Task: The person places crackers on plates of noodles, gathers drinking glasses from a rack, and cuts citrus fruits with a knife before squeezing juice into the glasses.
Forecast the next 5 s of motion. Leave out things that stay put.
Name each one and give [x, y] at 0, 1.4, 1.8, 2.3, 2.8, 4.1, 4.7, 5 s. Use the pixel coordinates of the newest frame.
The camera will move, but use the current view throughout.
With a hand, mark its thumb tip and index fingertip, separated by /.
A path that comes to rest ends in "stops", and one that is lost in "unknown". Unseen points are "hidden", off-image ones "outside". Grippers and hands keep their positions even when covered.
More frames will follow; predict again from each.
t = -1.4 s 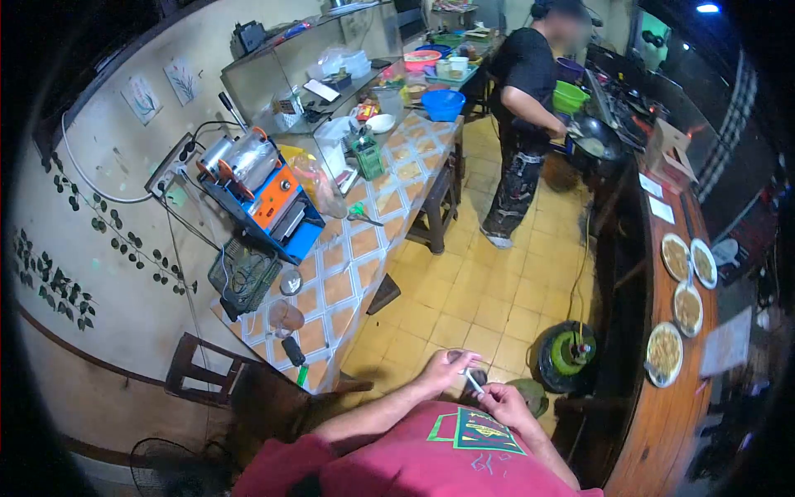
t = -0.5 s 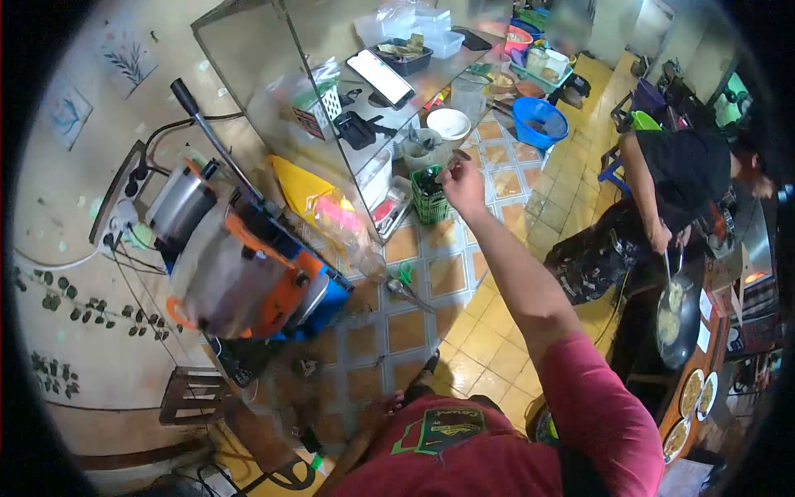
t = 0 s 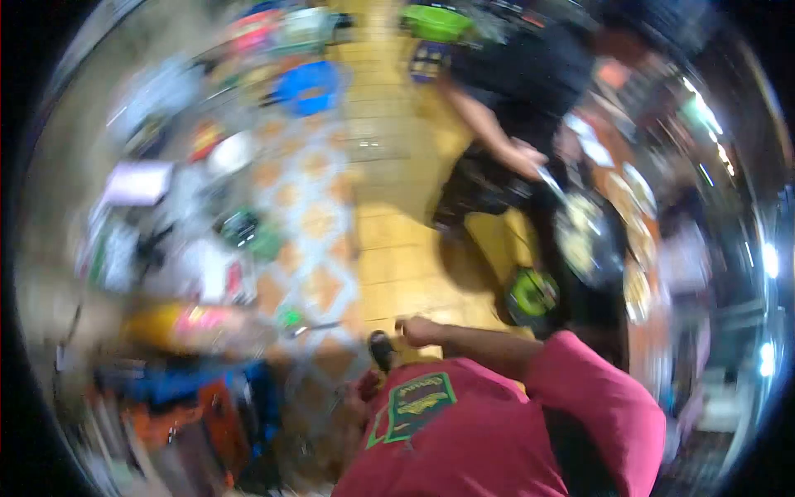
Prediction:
left hand: [346, 380]/[373, 372] [553, 478]/[535, 480] outside outside outside outside outside outside
right hand: [401, 338]/[402, 331] outside outside outside outside outside [595, 426]/[596, 425] [589, 424]/[590, 424]

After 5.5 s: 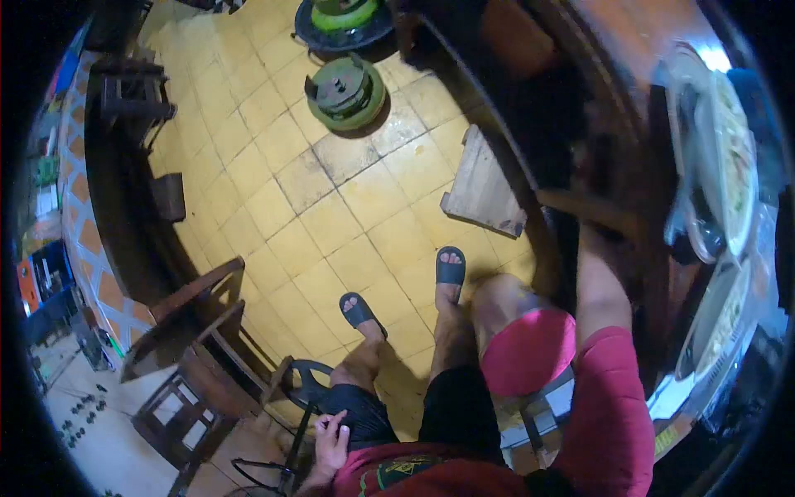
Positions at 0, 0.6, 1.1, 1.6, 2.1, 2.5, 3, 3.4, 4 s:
small clear bag of crackers: hidden [486, 387] outside hidden hidden [658, 13] [675, 34] [682, 37] [677, 61]
left hand: [346, 430]/[343, 416] [322, 443]/[324, 418] unknown
right hand: [584, 220]/[588, 221] [496, 400]/[523, 361] unknown

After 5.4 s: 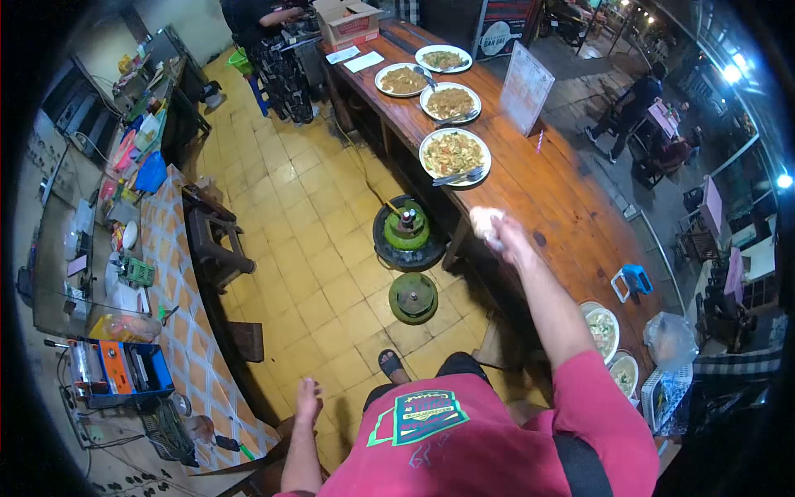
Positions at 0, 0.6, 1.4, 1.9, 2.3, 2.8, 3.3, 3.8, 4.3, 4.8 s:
small clear bag of crackers: [486, 225] [481, 160] stops
small clear bag of crackers: hidden hidden hidden hidden [471, 434] [399, 259] [441, 98] [439, 109] stops
small clear bag of crackers: hidden hidden hidden hidden [463, 445] [294, 353] [251, 160] [353, 57] [379, 64] [376, 85]
left hand: [311, 381]/[316, 382] [371, 469]/[371, 473] [450, 495]/[446, 487] [459, 485]/[455, 480] [450, 435]/[446, 422] [293, 360]/[299, 342] [249, 171]/[253, 168] [352, 68]/[354, 60] [376, 73]/[383, 65] [315, 248]/[326, 246]
right hand: [492, 216]/[487, 216] [453, 274]/[451, 275] [553, 376]/[560, 372] [544, 382]/[548, 374] [482, 448]/[461, 432] [397, 264]/[403, 250] [443, 102]/[451, 96] [409, 110]/[416, 105] [295, 302]/[300, 309] [300, 383]/[302, 388]

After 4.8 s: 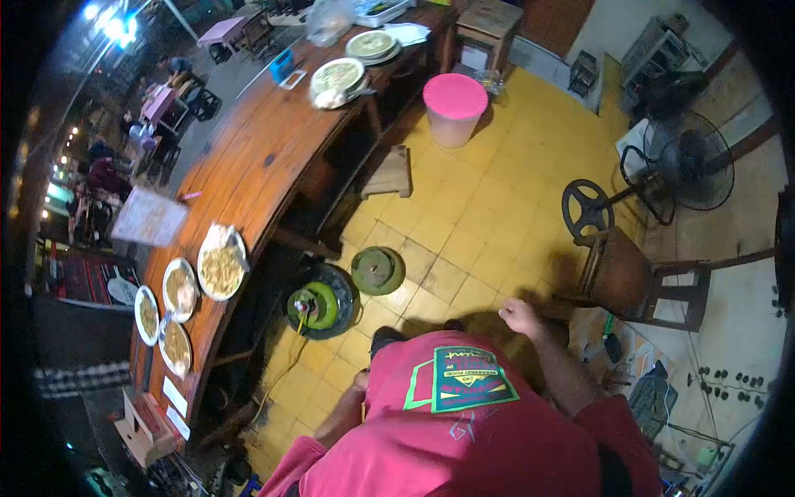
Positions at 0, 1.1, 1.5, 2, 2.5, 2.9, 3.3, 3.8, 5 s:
small clear bag of crackers: hidden hidden hidden hidden hidden [476, 83] [527, 68] [556, 126] [312, 445]
small clear bag of crackers: hidden hidden hidden hidden hidden [476, 85] [535, 69] [577, 178] [316, 465]
left hand: [365, 374]/[359, 365] [418, 82]/[404, 83] [391, 73]/[379, 69] [397, 72]/[387, 70] [401, 77]/[392, 79] [460, 80]/[469, 80] [538, 73]/[533, 69] [593, 168]/[564, 182] [322, 466]/[299, 463]
right hand: [499, 313]/[503, 310] [516, 129]/[517, 123] [513, 128]/[512, 120] [511, 124]/[509, 116] [511, 123]/[509, 115] [509, 101]/[502, 93] [539, 64]/[523, 66] [572, 108]/[555, 126] [317, 457]/[298, 455]

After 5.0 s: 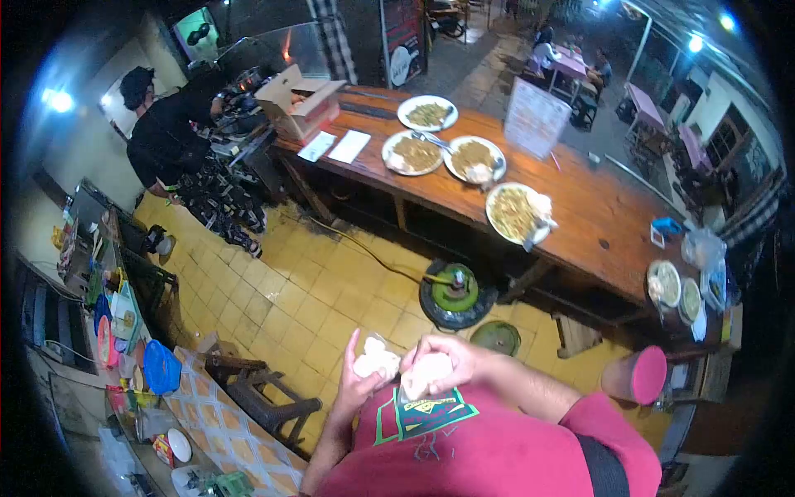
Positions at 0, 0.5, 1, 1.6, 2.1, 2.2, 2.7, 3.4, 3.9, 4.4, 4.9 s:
small clear bag of crackers: [427, 373] [420, 139] [413, 97] hidden hidden hidden hidden [413, 100] stops
small clear bag of crackers: [375, 362] [287, 336] [291, 323] [289, 342] [238, 431] [220, 443] [231, 411] [428, 316] [555, 340] [596, 250] [596, 250]
left hand: [380, 370]/[366, 338] [290, 332]/[289, 332] [296, 322]/[293, 329] [289, 334]/[287, 345] [230, 428]/[236, 430] [214, 438]/[218, 439] [224, 407]/[228, 409] [290, 340]/[292, 330] [289, 366]/[287, 362] [322, 379]/[320, 379] [257, 361]/[257, 355]
right hand: [429, 388]/[416, 362] [421, 141]/[427, 140] [416, 89]/[417, 89] [317, 169]/[315, 169] [306, 286]/[309, 283] [310, 289]/[317, 286] [289, 306]/[296, 302] [409, 314]/[424, 316] [564, 341]/[554, 339] [549, 275]/[540, 280] [385, 284]/[390, 287]

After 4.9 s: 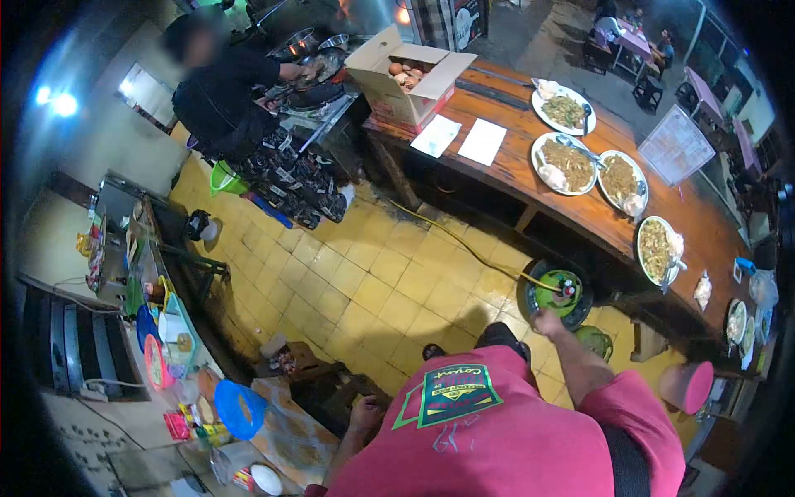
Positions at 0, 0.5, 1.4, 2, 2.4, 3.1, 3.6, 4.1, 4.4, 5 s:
left hand: [377, 406]/[373, 397] [346, 372]/[344, 366] [325, 317]/[326, 315] [319, 317]/[318, 312] [271, 320]/[269, 314] [222, 285]/[222, 281] [187, 257]/[187, 257] [162, 200]/[162, 198] [169, 217]/[171, 219] [157, 163]/[157, 161]
right hand: [531, 317]/[533, 318] [466, 280]/[472, 287] [471, 257]/[478, 267] [428, 228]/[433, 234] [389, 255]/[396, 259] [270, 226]/[279, 228] [196, 215]/[201, 217] [187, 175]/[188, 177] [170, 146]/[172, 147] [186, 136]/[188, 136]

